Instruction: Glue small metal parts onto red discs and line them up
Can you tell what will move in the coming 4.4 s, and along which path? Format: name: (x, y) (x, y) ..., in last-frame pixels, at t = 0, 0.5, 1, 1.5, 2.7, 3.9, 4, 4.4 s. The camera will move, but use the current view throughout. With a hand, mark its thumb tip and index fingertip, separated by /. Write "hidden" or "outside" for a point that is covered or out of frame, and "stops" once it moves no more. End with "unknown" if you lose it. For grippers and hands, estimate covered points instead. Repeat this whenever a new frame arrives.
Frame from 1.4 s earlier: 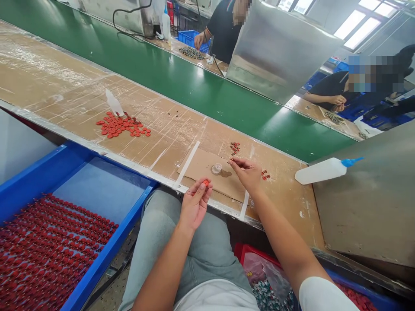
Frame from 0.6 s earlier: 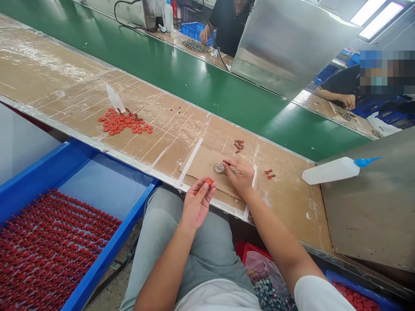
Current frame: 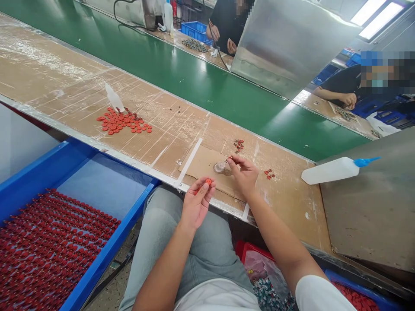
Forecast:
red disc: (209, 181) (212, 184) (211, 184) (210, 184) (217, 187) stops
small red metal part: (226, 161) (220, 181) (217, 182) (215, 182) (221, 186) stops
left hand: (208, 186)/(207, 179) (210, 187)/(210, 180) (210, 187)/(209, 180) (208, 187)/(208, 181) (215, 190)/(214, 183) (217, 192)/(215, 189) stops
right hand: (230, 162)/(231, 157) (222, 186)/(224, 178) (219, 188)/(221, 180) (216, 188)/(218, 180) (221, 192)/(223, 185) (222, 191)/(224, 186) stops

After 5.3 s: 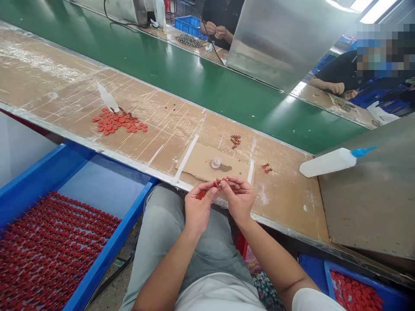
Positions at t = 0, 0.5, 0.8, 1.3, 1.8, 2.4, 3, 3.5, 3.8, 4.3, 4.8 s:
red disc: (217, 183) (217, 187) (224, 186) (272, 175) (271, 174) stops
small red metal part: (221, 181) (222, 183) (230, 183) (276, 173) (275, 174) (271, 174) stops
red disc: hidden hidden hidden (211, 193) (212, 193) (216, 195) (228, 197) (218, 187) (210, 184) stops
left hand: (216, 189)/(214, 183) (216, 190)/(214, 187) (218, 191)/(217, 187) (208, 184)/(218, 183) (206, 183)/(220, 180) (208, 183)/(224, 181) (224, 194)/(233, 190) (215, 188)/(217, 183) (207, 184)/(208, 180) (208, 183)/(210, 179) (210, 185)/(211, 179)
right hand: (223, 184)/(227, 179) (222, 188)/(227, 180) (230, 187)/(232, 180) (275, 176)/(279, 174) (274, 176)/(279, 173) (218, 200)/(216, 188) (233, 199)/(236, 193) (226, 199)/(226, 193) (250, 160)/(249, 154) (234, 146)/(237, 144) (233, 150)/(233, 144)

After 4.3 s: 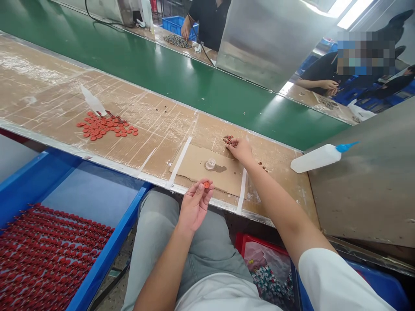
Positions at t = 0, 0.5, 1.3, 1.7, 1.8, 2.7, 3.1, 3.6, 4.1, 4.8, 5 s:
small red metal part: hidden (231, 147) (220, 156) (215, 160) (215, 160) (216, 169) (210, 180) (207, 181) stops
right hand: (227, 146)/(230, 145) (227, 150)/(226, 144) (219, 158)/(220, 154) (215, 162)/(214, 159) (215, 162)/(214, 159) (218, 172)/(221, 166) (211, 186)/(213, 178) (210, 187)/(211, 180) (209, 189)/(210, 181) (210, 192)/(211, 186) (210, 191)/(211, 185)

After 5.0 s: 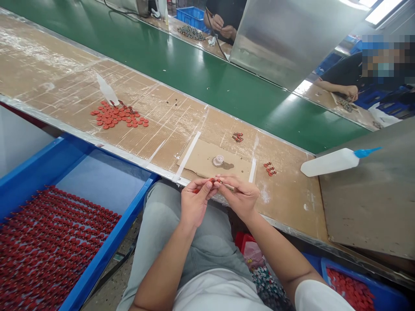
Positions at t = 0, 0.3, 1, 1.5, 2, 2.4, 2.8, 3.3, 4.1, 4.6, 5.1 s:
red disc: (213, 181) (215, 182) (217, 183) (216, 182) (218, 184) (218, 183) (220, 185) (225, 190) (275, 178) stops
small red metal part: (217, 179) (219, 180) (221, 180) (221, 180) (223, 181) (223, 181) (226, 183) (231, 187) (279, 178) stops
left hand: (210, 183)/(209, 181) (215, 187)/(213, 181) (218, 189)/(215, 183) (218, 188)/(216, 183) (219, 190)/(218, 186) (219, 190)/(214, 182) (218, 189)/(216, 183) (223, 194)/(219, 189) (208, 180)/(222, 179) (208, 180)/(222, 177) (209, 180)/(226, 179)
right hand: (218, 187)/(220, 181) (221, 187)/(224, 181) (222, 187)/(226, 181) (221, 186)/(225, 180) (222, 187)/(226, 181) (224, 187)/(227, 180) (225, 188)/(231, 176) (227, 193)/(233, 183) (278, 179)/(282, 176) (278, 181)/(283, 177) (214, 201)/(213, 192)

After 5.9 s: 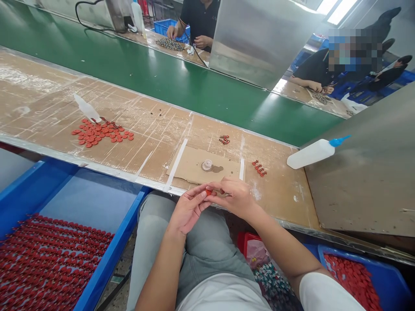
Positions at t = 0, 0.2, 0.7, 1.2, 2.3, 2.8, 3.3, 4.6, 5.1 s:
red disc: (208, 192) (203, 187) (197, 184) (197, 185) (195, 183) (194, 182) (193, 183) stops
small red metal part: hidden hidden hidden (227, 147) (213, 159) (210, 161) (217, 158) (199, 182) (199, 184)
left hand: (206, 194)/(208, 185) (199, 190)/(200, 183) (194, 186)/(195, 181) (195, 188)/(196, 181) (193, 186)/(193, 180) (193, 186)/(193, 180) (193, 186)/(191, 180) (193, 189)/(191, 183) (193, 191)/(191, 183)
right hand: (208, 200)/(208, 189) (220, 166)/(220, 163) (225, 143)/(228, 145) (227, 149)/(226, 148) (213, 162)/(211, 158) (210, 164)/(207, 161) (218, 158)/(219, 155) (200, 191)/(202, 183) (200, 191)/(201, 184)

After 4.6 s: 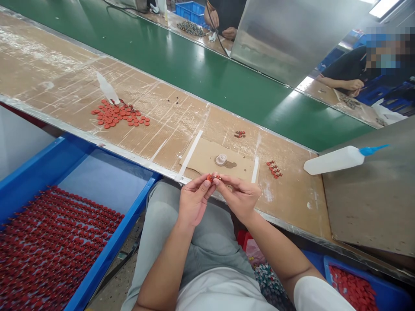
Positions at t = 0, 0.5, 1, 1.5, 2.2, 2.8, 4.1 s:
red disc: (209, 177) (210, 178) (215, 181) (215, 180) (217, 181) (215, 179) (223, 189)
small red metal part: (217, 175) (216, 177) (219, 179) (221, 177) (223, 179) (222, 176) (229, 185)
left hand: (209, 182)/(207, 175) (210, 183)/(207, 176) (215, 187)/(211, 179) (217, 187)/(213, 181) (217, 189)/(217, 184) (217, 186)/(214, 181) (222, 191)/(219, 187)
right hand: (216, 184)/(220, 176) (216, 185)/(219, 177) (219, 186)/(222, 182) (220, 183)/(224, 179) (220, 182)/(225, 179) (219, 182)/(225, 177) (225, 189)/(229, 176)

